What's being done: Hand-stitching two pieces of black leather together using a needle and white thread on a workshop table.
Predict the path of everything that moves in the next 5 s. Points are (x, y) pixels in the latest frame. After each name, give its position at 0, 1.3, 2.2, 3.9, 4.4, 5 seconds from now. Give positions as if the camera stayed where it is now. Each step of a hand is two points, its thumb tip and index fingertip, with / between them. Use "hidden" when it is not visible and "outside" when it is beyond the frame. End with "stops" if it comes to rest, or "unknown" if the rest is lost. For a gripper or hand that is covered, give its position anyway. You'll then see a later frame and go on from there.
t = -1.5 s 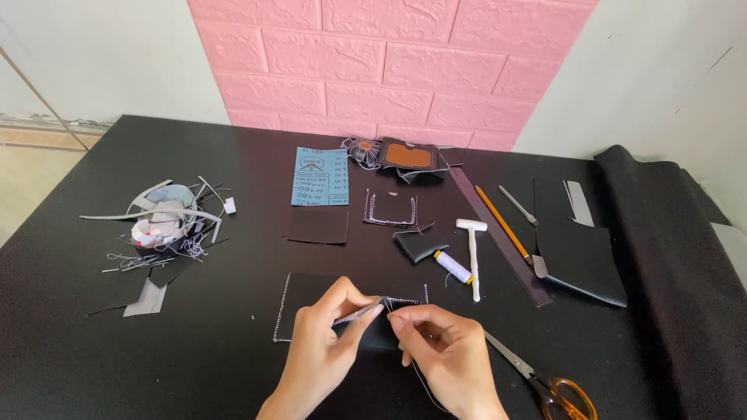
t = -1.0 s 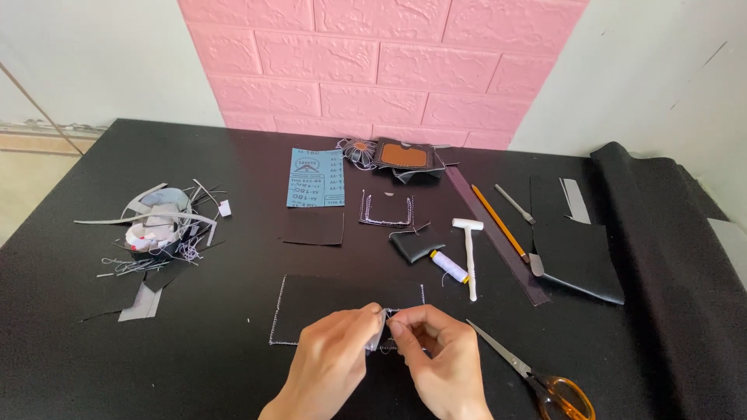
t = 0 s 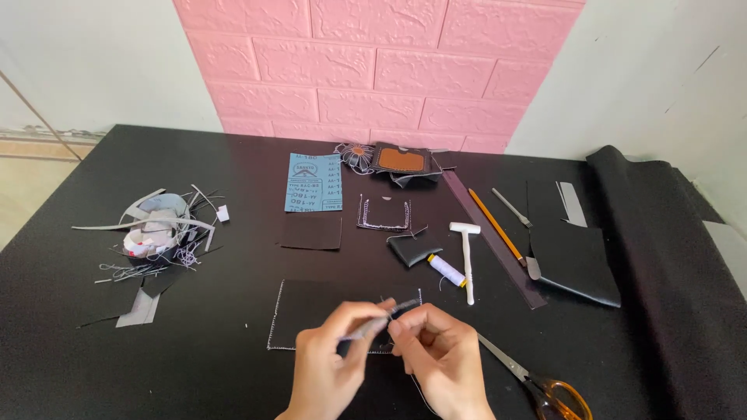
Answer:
small black leather piece with stitched edge: (381, 320) (352, 317) (372, 343) (337, 286) (333, 279) (361, 323)
needle with white thread: (389, 316) (346, 288) (383, 319) hidden hidden (446, 403)
left hand: (381, 326)/(385, 319) (343, 295)/(355, 287) (379, 321)/(386, 319) (331, 302)/(341, 293) (326, 297)/(335, 288) (346, 296)/(361, 281)
right hand: (396, 323)/(394, 339) outside (385, 304)/(381, 311) unknown

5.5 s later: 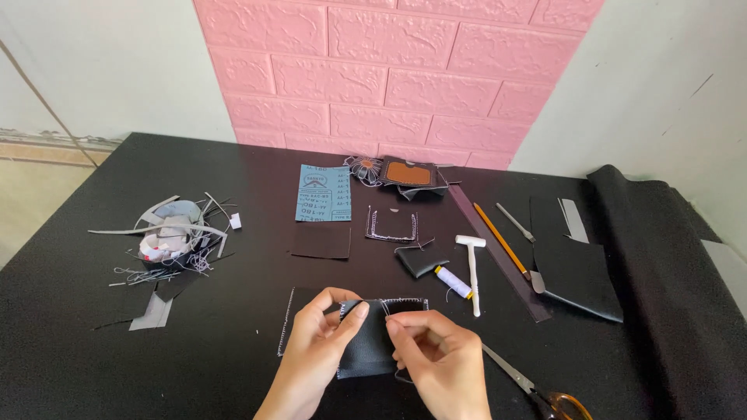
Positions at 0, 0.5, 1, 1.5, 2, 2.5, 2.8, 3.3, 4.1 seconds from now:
small black leather piece with stitched edge: (373, 337) (376, 335) (377, 336) (379, 324) (381, 336) (386, 323) (390, 319) (391, 332) (382, 330)
needle with white thread: (386, 310) (389, 310) (391, 310) (388, 316) (393, 325) (394, 316) (391, 318) (399, 314) (389, 306)
left hand: (365, 304)/(364, 309) (368, 303)/(367, 307) (375, 307)/(372, 309) (367, 318)/(374, 316) (354, 338)/(381, 328) (371, 332)/(388, 319) (368, 326)/(386, 311) (371, 336)/(395, 319) (366, 319)/(368, 312)
right hand: (393, 326)/(387, 324) (397, 329)/(390, 327) (397, 327)/(391, 325) (394, 329)/(389, 335) (396, 335)/(392, 341) (399, 326)/(393, 327) (393, 334)/(394, 338) (395, 331)/(393, 327) (393, 286)/(392, 292)

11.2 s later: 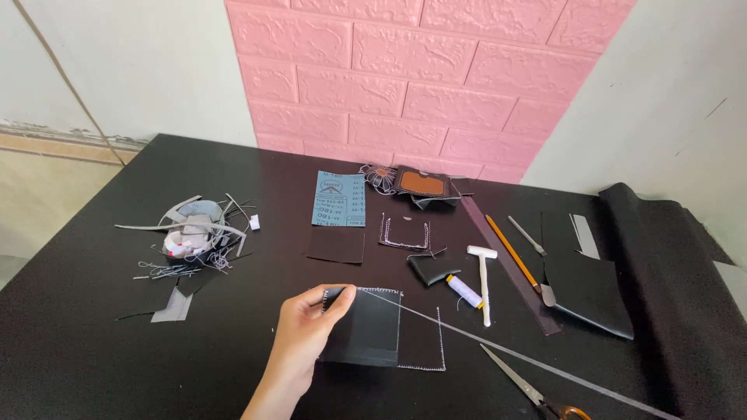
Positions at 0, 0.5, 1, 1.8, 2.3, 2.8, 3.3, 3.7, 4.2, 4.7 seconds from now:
small black leather piece with stitched edge: (362, 327) (376, 316) (377, 329) (382, 333) (385, 329) (386, 320) (395, 329) (402, 331) (385, 313) (397, 330)
needle with white thread: hidden (395, 383) (389, 304) (391, 307) (395, 318) (396, 314) (404, 324) (409, 324) (388, 315) (397, 329)
left hand: (353, 291)/(360, 291) (354, 292)/(358, 289) (375, 297)/(371, 299) (380, 304)/(377, 306) (367, 324)/(386, 318) (380, 316)/(391, 305) (379, 325)/(398, 322) (384, 332)/(402, 330) (359, 310)/(384, 307) (373, 324)/(399, 320)

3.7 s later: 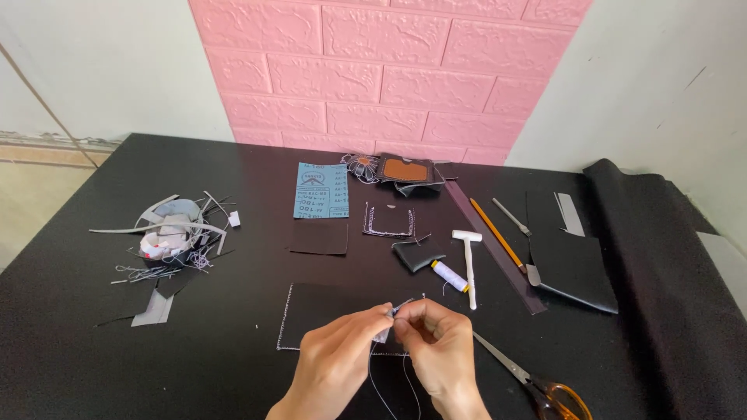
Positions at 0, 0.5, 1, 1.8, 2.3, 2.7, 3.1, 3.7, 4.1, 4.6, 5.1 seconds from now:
small black leather piece with stitched edge: (385, 323) (366, 306) (379, 323) (380, 318) (358, 310) (367, 323) (362, 323) (333, 303) (336, 305) (367, 330) (366, 319)
needle with white thread: (394, 315) (372, 307) (381, 321) (386, 306) (363, 289) (382, 301) (371, 294) (331, 275) (326, 277) (380, 307) (366, 289)
left hand: (368, 325)/(384, 322) (340, 305)/(364, 301) (354, 318)/(380, 313) (356, 328)/(388, 322) (350, 291)/(362, 280) (375, 307)/(375, 308) (364, 300)/(372, 290) (318, 278)/(325, 267) (321, 277)/(324, 266) (366, 309)/(382, 310) (355, 295)/(349, 283)
right hand: (397, 324)/(393, 325) (374, 327)/(374, 330) (374, 327)/(375, 327) (384, 324)/(382, 317) (385, 333)/(382, 308) (386, 318)/(387, 331) (389, 322)/(375, 324) (412, 347)/(417, 359) outside (434, 285)/(408, 280) (488, 246)/(455, 235)

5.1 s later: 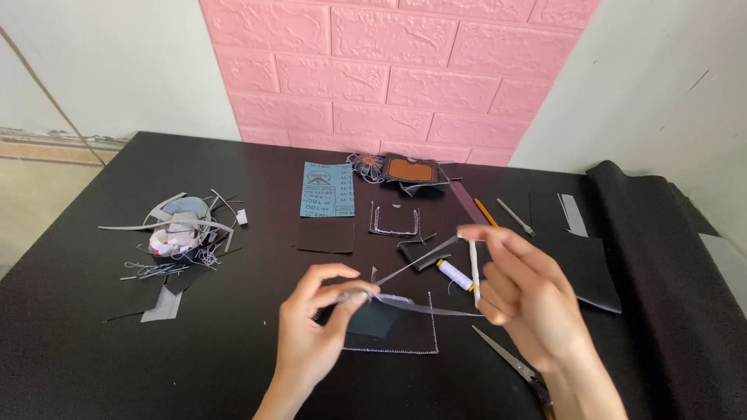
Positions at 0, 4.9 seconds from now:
needle with white thread: (373, 286) (400, 351)
left hand: (362, 291)/(357, 280) (351, 277)/(360, 282)
right hand: (494, 244)/(462, 233) (533, 330)/(520, 309)

